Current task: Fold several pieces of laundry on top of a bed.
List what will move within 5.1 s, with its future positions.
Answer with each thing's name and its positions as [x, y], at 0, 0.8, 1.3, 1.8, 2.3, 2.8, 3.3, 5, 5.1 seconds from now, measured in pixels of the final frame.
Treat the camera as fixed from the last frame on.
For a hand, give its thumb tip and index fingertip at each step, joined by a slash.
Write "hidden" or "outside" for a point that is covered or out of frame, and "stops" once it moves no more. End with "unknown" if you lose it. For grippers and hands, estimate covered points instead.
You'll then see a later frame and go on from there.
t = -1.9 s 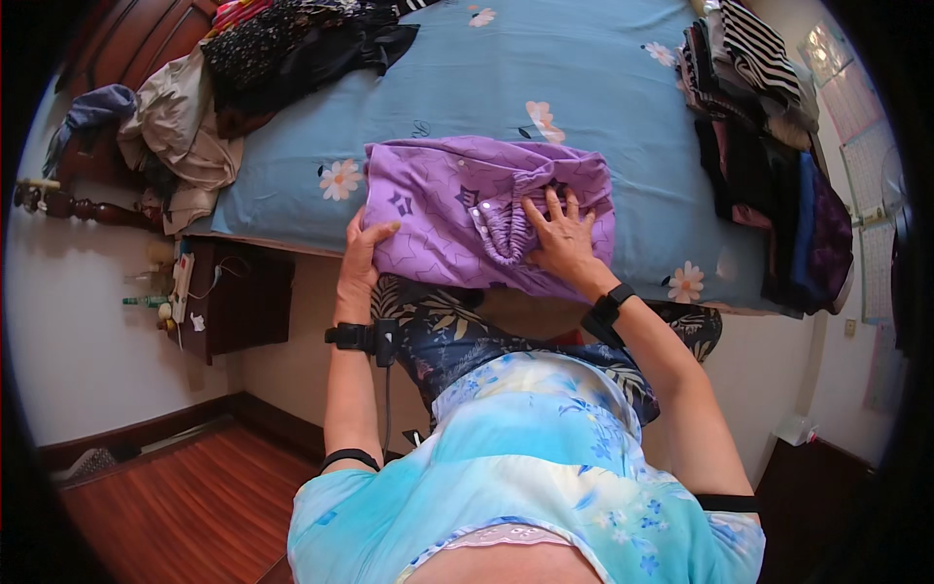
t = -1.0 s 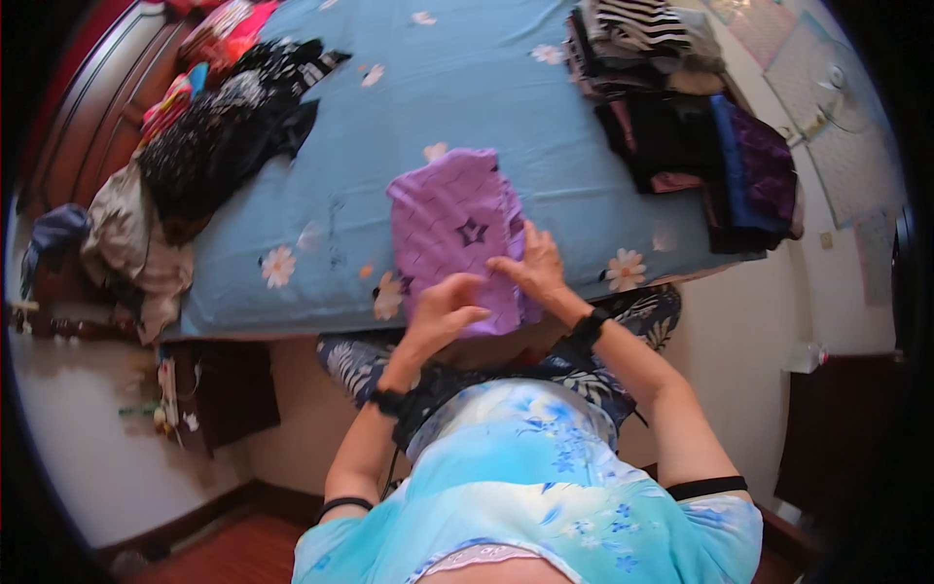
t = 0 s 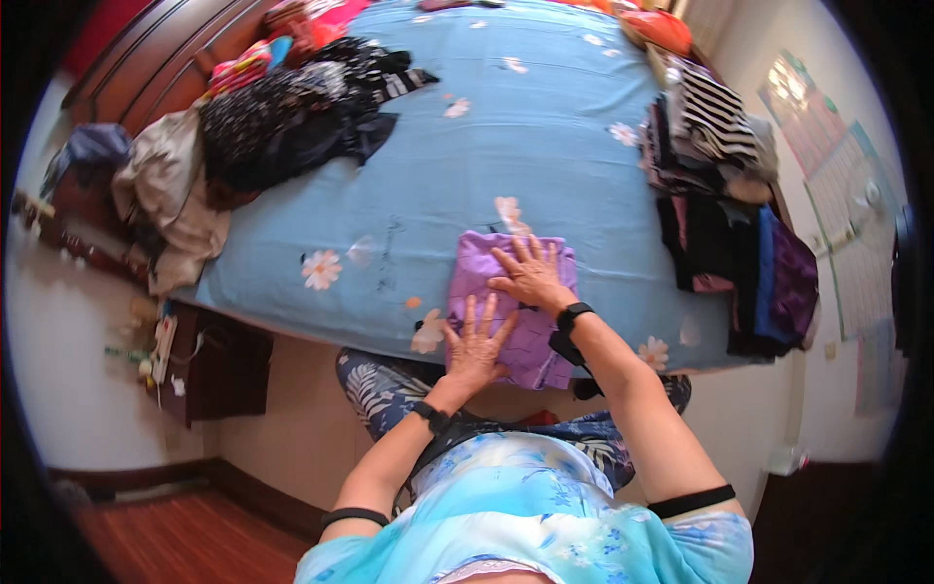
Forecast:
purple star-print garment: [514, 307] [513, 306] [530, 268] [604, 107] [604, 128] stops
dark navy trousers: [309, 143] [309, 143] [309, 143] [309, 143] [309, 143] [309, 143] [316, 138] [462, 217] [458, 217]
left hand: [504, 372]/[517, 314] [481, 331]/[457, 288] [435, 316]/[405, 268] [435, 326]/[405, 275] [423, 288]/[403, 248] [398, 190]/[372, 169] [411, 214]/[402, 191] [358, 249]/[339, 243] [356, 245]/[338, 241]
right hand: [491, 283]/[498, 249] [536, 352]/[569, 329] [586, 261]/[584, 226] [643, 157]/[650, 153] [511, 298]/[498, 238] [515, 304]/[501, 245] [515, 305]/[501, 242] [708, 262]/[705, 243] [671, 247]/[672, 218]

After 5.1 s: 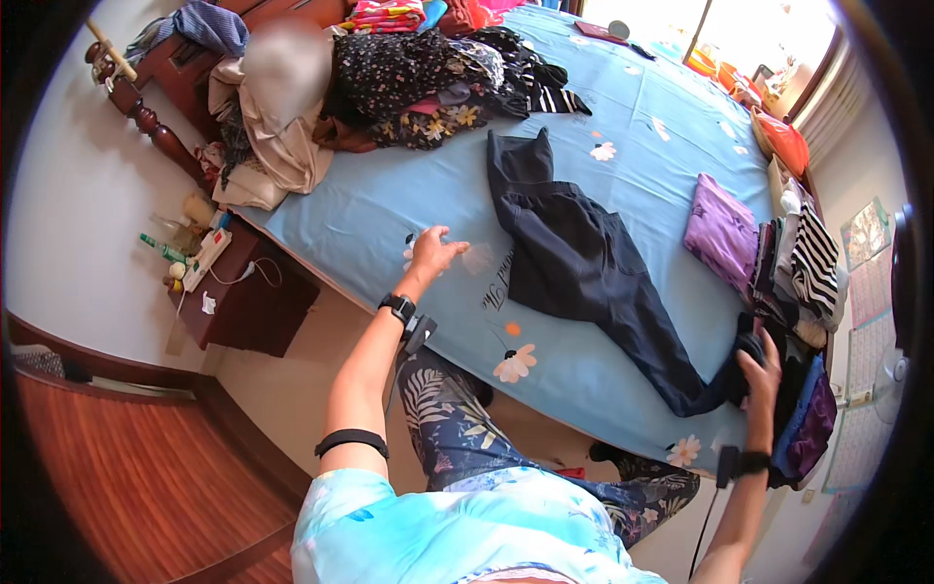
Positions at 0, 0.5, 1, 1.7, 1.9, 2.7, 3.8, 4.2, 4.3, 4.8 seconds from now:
yellow-flowered black garment: [435, 126] [435, 126] [437, 124] [443, 182] [449, 256] [515, 273] stops
bright pink garment: [423, 107] [423, 107] [423, 107] [423, 107] [423, 107] [419, 114] [440, 238] [445, 246] stops
black garment with small pink flowers: [387, 70] [387, 70] [387, 70] [387, 70] [387, 70] [387, 70] [387, 70] [387, 70] [415, 83] [426, 101]
left hand: [467, 246]/[446, 233] [430, 192]/[411, 169] [450, 143]/[439, 137] [452, 305]/[463, 302] [464, 340]/[473, 340] [428, 141]/[422, 123] [455, 328]/[458, 327] [405, 156]/[401, 94] [401, 150]/[399, 94] [406, 167]/[414, 145]
right hand: [745, 369]/[754, 342] [579, 356]/[583, 291] stops

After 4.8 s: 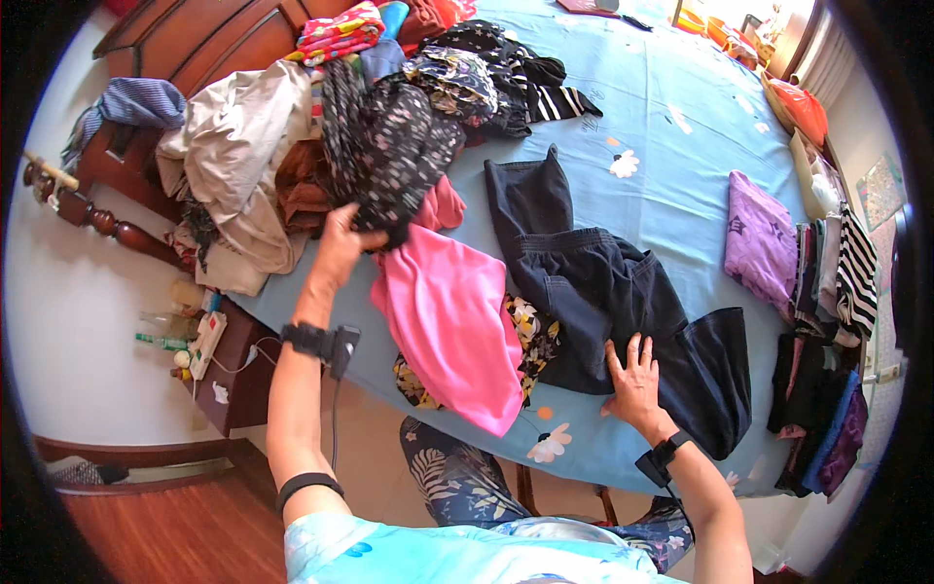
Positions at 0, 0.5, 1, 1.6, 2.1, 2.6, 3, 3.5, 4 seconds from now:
dark navy trousers: [600, 301] [600, 301] [600, 301] [629, 312] [644, 334] [609, 393] [603, 401] [599, 397] [593, 399]
bright pink garment: [452, 321] [452, 321] [452, 321] [362, 371] [374, 383] stops
black garment with small pink flowers: [394, 153] [448, 312] [474, 319] [448, 282] [438, 296] stops
left hand: [388, 241]/[391, 209] [468, 409]/[493, 391] [510, 416]/[537, 405] [445, 375]/[458, 358] [585, 372]/[591, 361] [556, 462]/[557, 449] [547, 425]/[538, 405] [510, 417]/[492, 410] [514, 422]/[493, 416]
right hand: [608, 412]/[611, 342] [607, 400]/[610, 332] [678, 415]/[700, 378] [724, 416]/[731, 408] [752, 476]/[756, 472] [684, 429]/[691, 414] [609, 394]/[593, 380] [557, 392]/[540, 378] [577, 361]/[568, 349]

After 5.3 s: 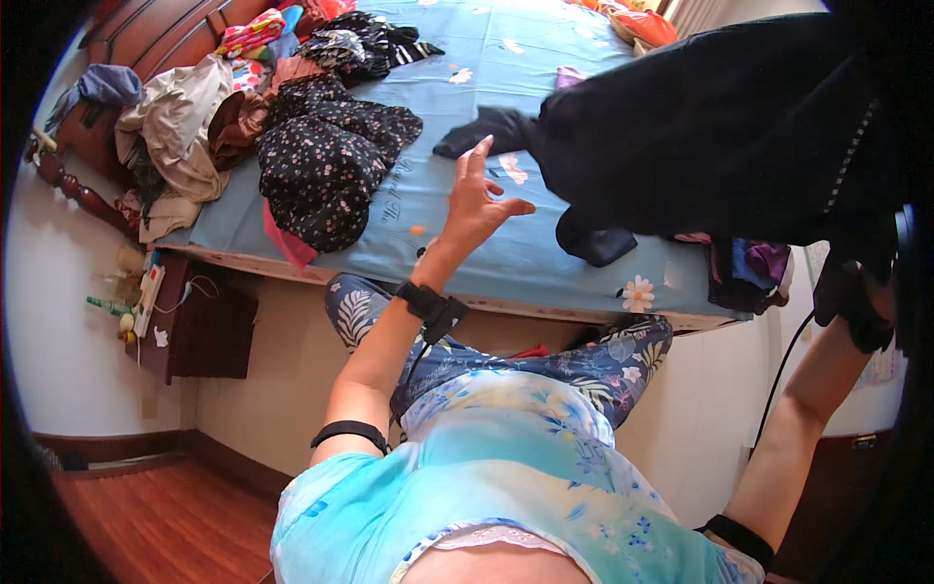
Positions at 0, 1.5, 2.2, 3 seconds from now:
dark navy trousers: [700, 139] [577, 145] [503, 188] [527, 240]
left hand: [532, 207]/[490, 142] [581, 250]/[607, 160] [403, 88]/[380, 73] [454, 272]/[419, 217]

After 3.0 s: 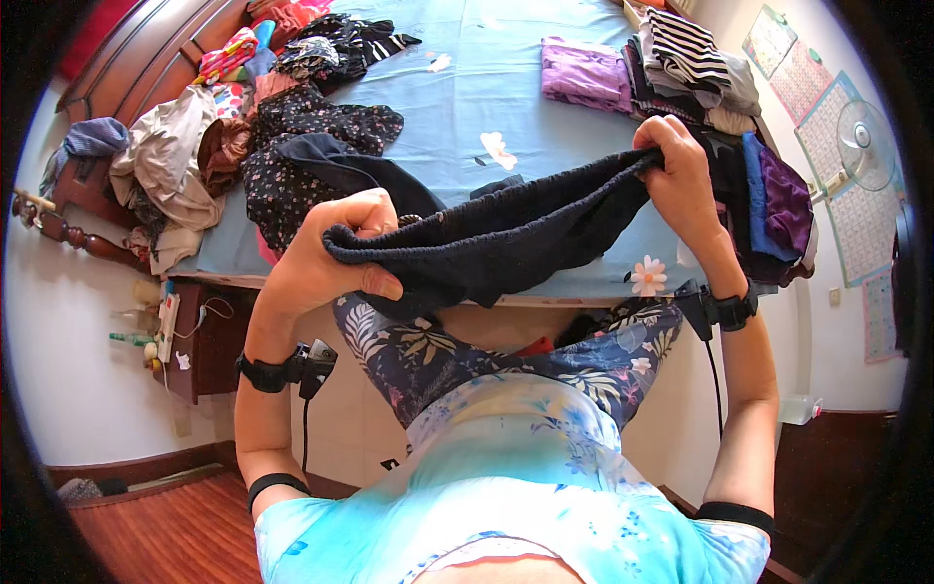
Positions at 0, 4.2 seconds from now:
dark navy trousers: [489, 248] [655, 88]
left hand: [407, 296]/[360, 246] [555, 233]/[557, 208]

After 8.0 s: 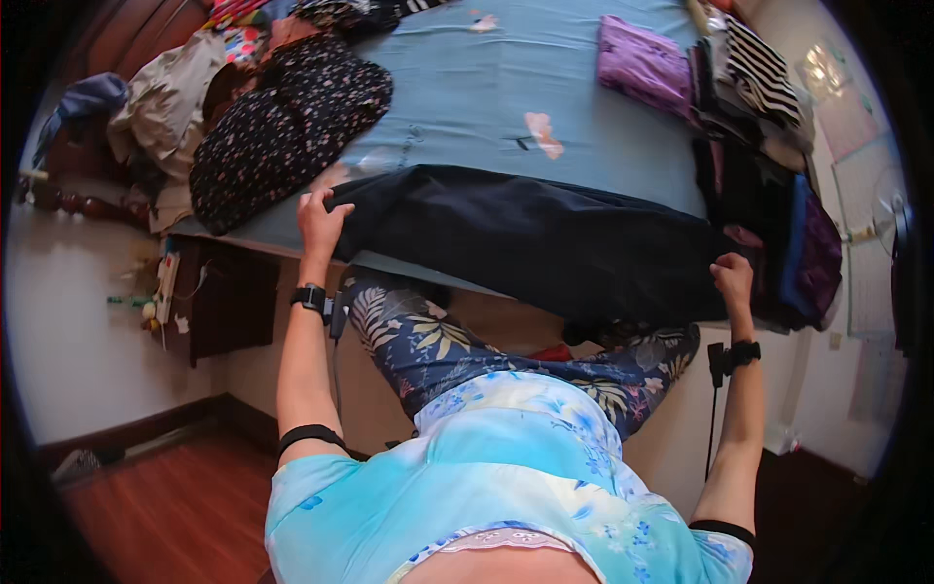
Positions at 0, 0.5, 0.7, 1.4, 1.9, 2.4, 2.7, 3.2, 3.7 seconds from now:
dark navy trousers: [533, 237] [500, 229] [499, 222] [508, 225] [505, 225] [499, 228] [508, 230] [505, 227] [521, 237]
left hand: [348, 206]/[332, 191] [320, 191]/[313, 198] [307, 153]/[299, 160] [359, 207]/[340, 205] [348, 214]/[330, 212] [332, 214]/[313, 219] [342, 180]/[321, 179] [335, 169]/[320, 165] [315, 224]/[304, 227]
right hand: [713, 266]/[716, 262] [628, 259]/[637, 255] [631, 261]/[639, 257] [636, 259]/[643, 256] [634, 259]/[641, 256] [635, 259]/[643, 256] [635, 259]/[641, 254] [632, 261]/[639, 256] [622, 260]/[631, 252]

